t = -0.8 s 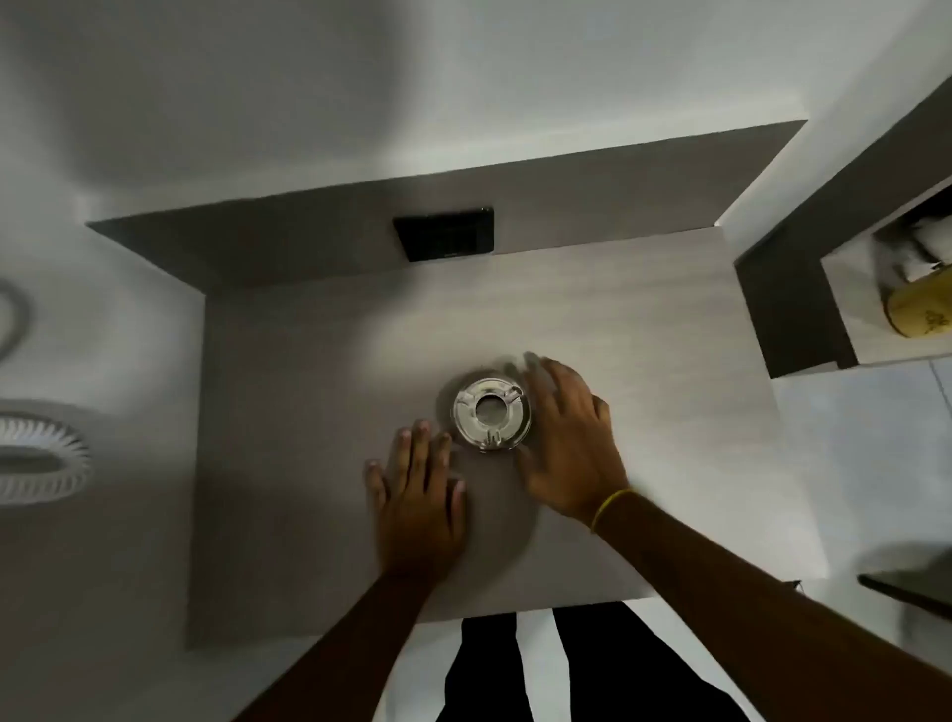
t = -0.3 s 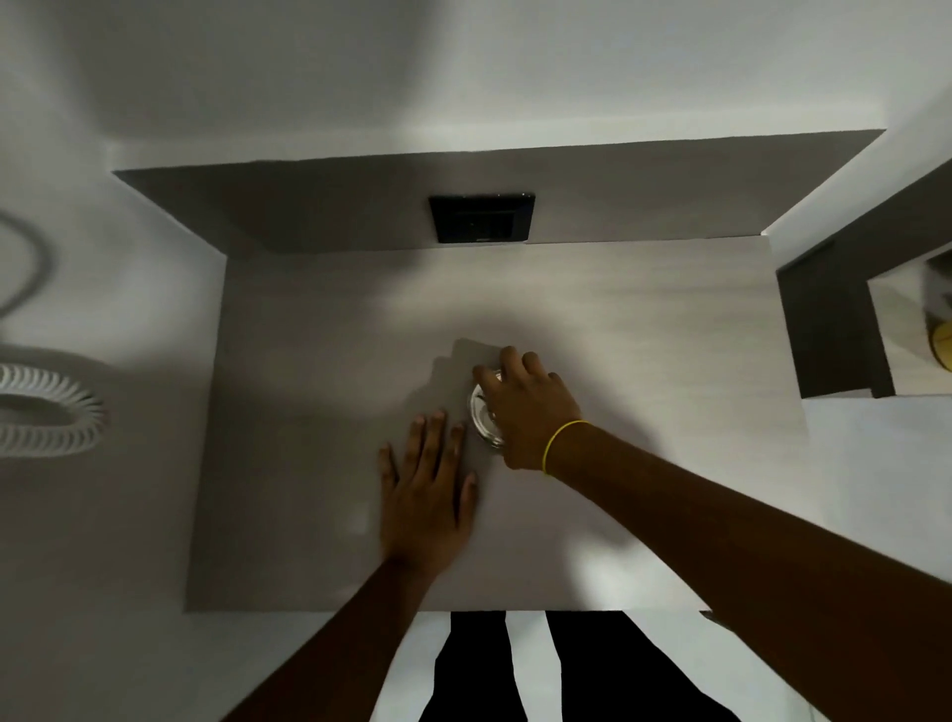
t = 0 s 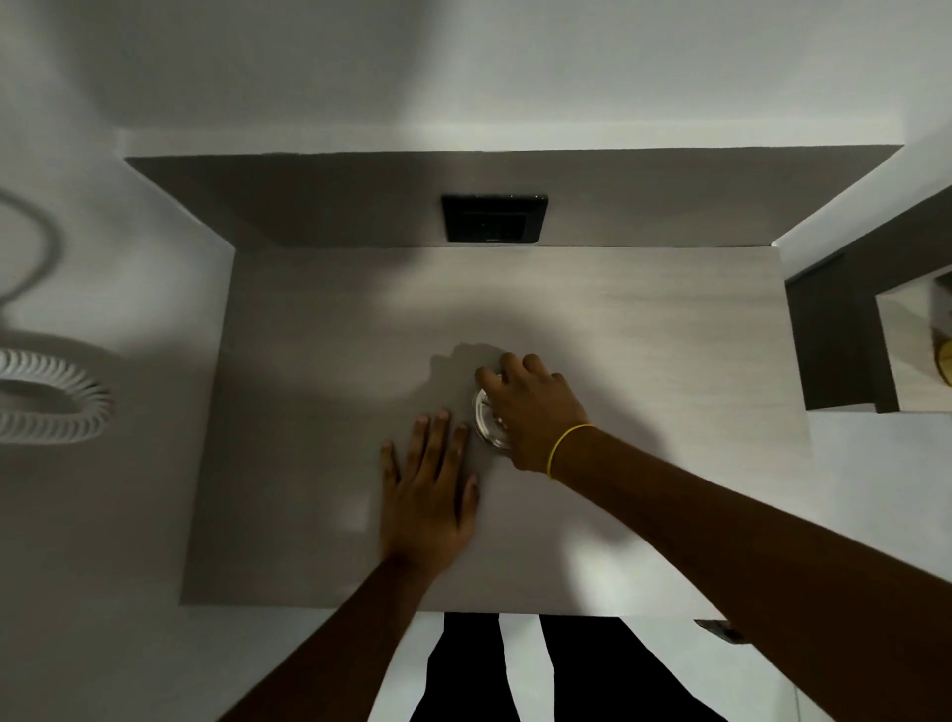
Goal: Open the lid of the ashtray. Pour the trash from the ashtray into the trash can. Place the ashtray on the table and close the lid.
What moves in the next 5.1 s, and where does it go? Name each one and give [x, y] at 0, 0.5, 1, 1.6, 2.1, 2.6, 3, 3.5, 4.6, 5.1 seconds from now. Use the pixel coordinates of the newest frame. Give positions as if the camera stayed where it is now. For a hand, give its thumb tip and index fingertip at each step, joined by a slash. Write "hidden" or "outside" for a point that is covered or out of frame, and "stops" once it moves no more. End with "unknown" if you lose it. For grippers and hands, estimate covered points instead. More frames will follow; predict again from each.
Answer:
metal ashtray lid with center hole: [510, 411] [587, 371] [598, 367] stops
round metal ashtray bowl: hidden [513, 410] [513, 410] [590, 433] [917, 646] [763, 582] [755, 579] [752, 565] [786, 529] [536, 429]
left hand: [469, 476]/[454, 425] [468, 476]/[455, 426] [468, 477]/[456, 428] [645, 582]/[638, 575] [738, 600]/[761, 571] [732, 610]/[753, 591] [735, 623]/[747, 598] [747, 625]/[747, 595] [707, 579]/[723, 521] [478, 451]/[463, 406]
right hand: [514, 449]/[486, 371] [573, 421]/[580, 332] [578, 400]/[596, 336] [634, 452]/[639, 412] [939, 687]/outside [784, 605]/[790, 561] [772, 589]/[773, 564] [766, 587]/[765, 557] [825, 562]/[832, 548] [578, 424]/[583, 430]

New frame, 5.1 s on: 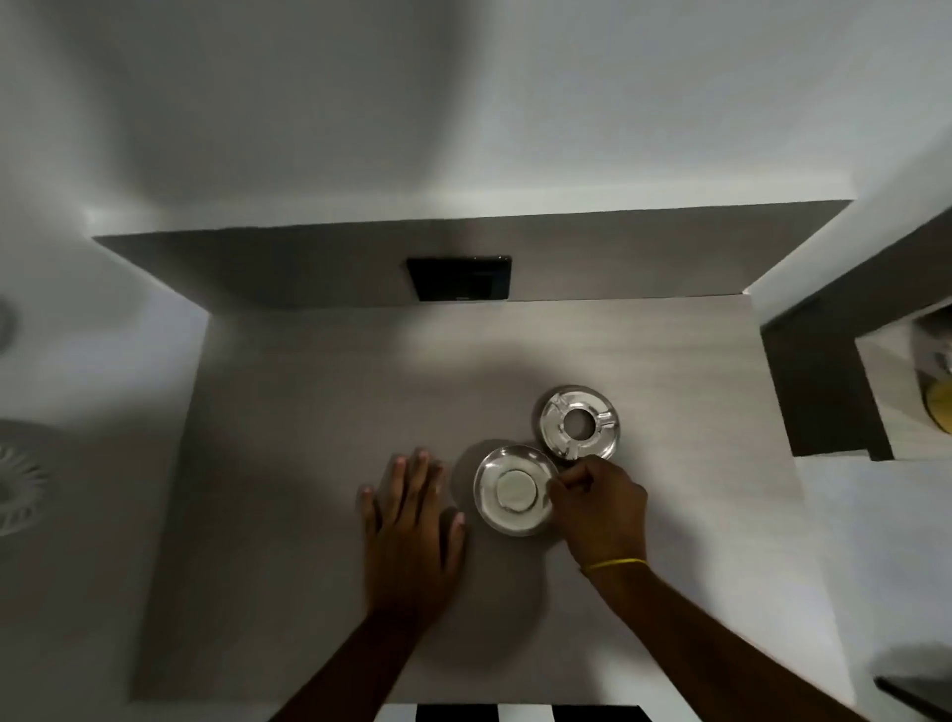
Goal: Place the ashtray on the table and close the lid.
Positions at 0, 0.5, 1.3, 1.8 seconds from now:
metal ashtray lid with center hole: [579, 426] [576, 425] [517, 473] [502, 481]
right hand: [555, 486]/[560, 492] [564, 461]/[574, 414] [500, 513]/[497, 430] [477, 528]/[469, 455]

